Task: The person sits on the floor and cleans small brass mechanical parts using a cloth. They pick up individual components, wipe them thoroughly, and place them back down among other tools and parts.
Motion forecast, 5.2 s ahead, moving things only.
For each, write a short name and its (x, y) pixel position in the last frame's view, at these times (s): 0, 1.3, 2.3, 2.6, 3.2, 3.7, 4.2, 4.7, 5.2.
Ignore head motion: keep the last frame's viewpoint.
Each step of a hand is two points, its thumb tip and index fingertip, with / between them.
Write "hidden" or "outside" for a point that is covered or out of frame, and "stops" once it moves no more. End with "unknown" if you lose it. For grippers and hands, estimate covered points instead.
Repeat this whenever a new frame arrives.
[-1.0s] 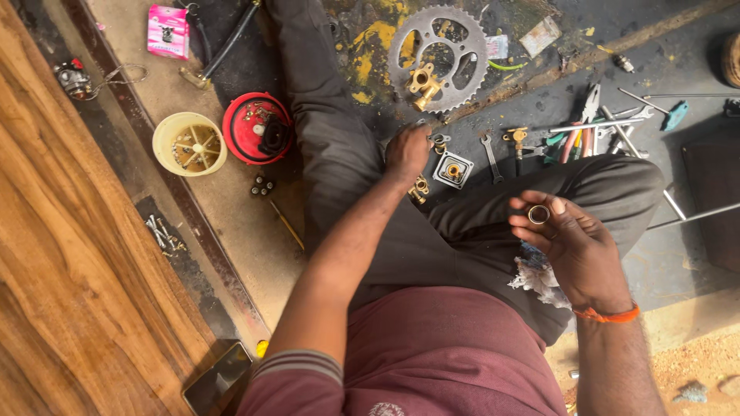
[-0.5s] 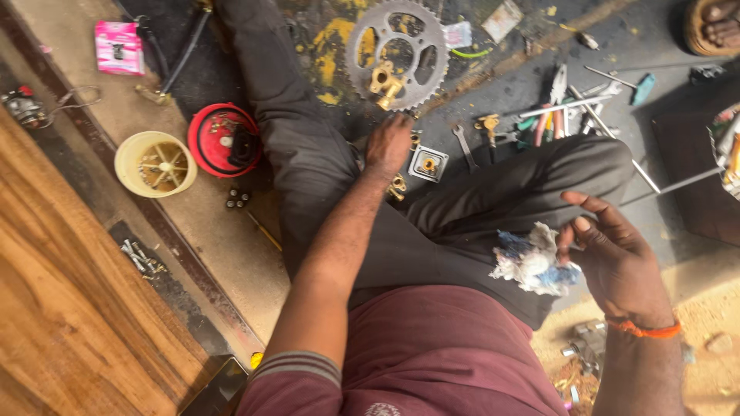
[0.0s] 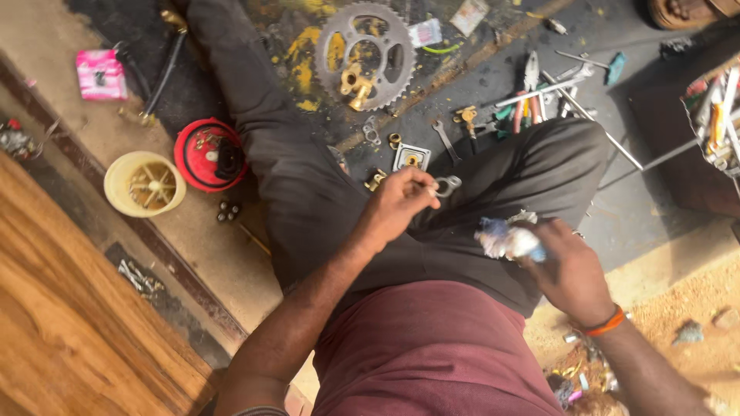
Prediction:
blue and white cloth: (510, 238) (450, 190) (439, 217) (429, 200) (499, 236) (452, 276) (459, 286) stops
silver oval flange plate: (444, 186) hidden hidden (423, 207) (435, 204) (433, 202) (434, 200) (442, 207) (399, 205)
left hand: (431, 189)/(432, 184) (449, 217)/(455, 222) (431, 224)/(424, 219) (416, 221)/(412, 214) (420, 218)/(419, 217) (418, 211)/(420, 216) (419, 211)/(421, 217) (425, 214)/(426, 218) (363, 172)/(419, 174)
right hand: (516, 250)/(512, 218) (455, 188)/(453, 187) (475, 197)/(469, 188) (475, 205)/(466, 189) (531, 237)/(541, 216) (515, 272)/(523, 236) (525, 269)/(546, 233) (483, 197)/(470, 190) (413, 206)/(415, 194)

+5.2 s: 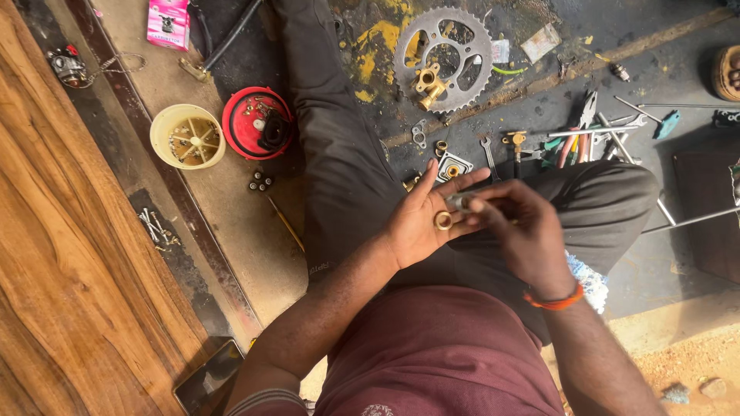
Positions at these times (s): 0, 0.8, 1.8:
small brass ring nut: (443, 220) (464, 219) (516, 223)
left hand: (432, 162)/(485, 177) (429, 165)/(418, 183) (451, 99)/(430, 75)
right hand: (478, 206)/(481, 194) (472, 228)/(464, 222) (536, 225)/(528, 225)

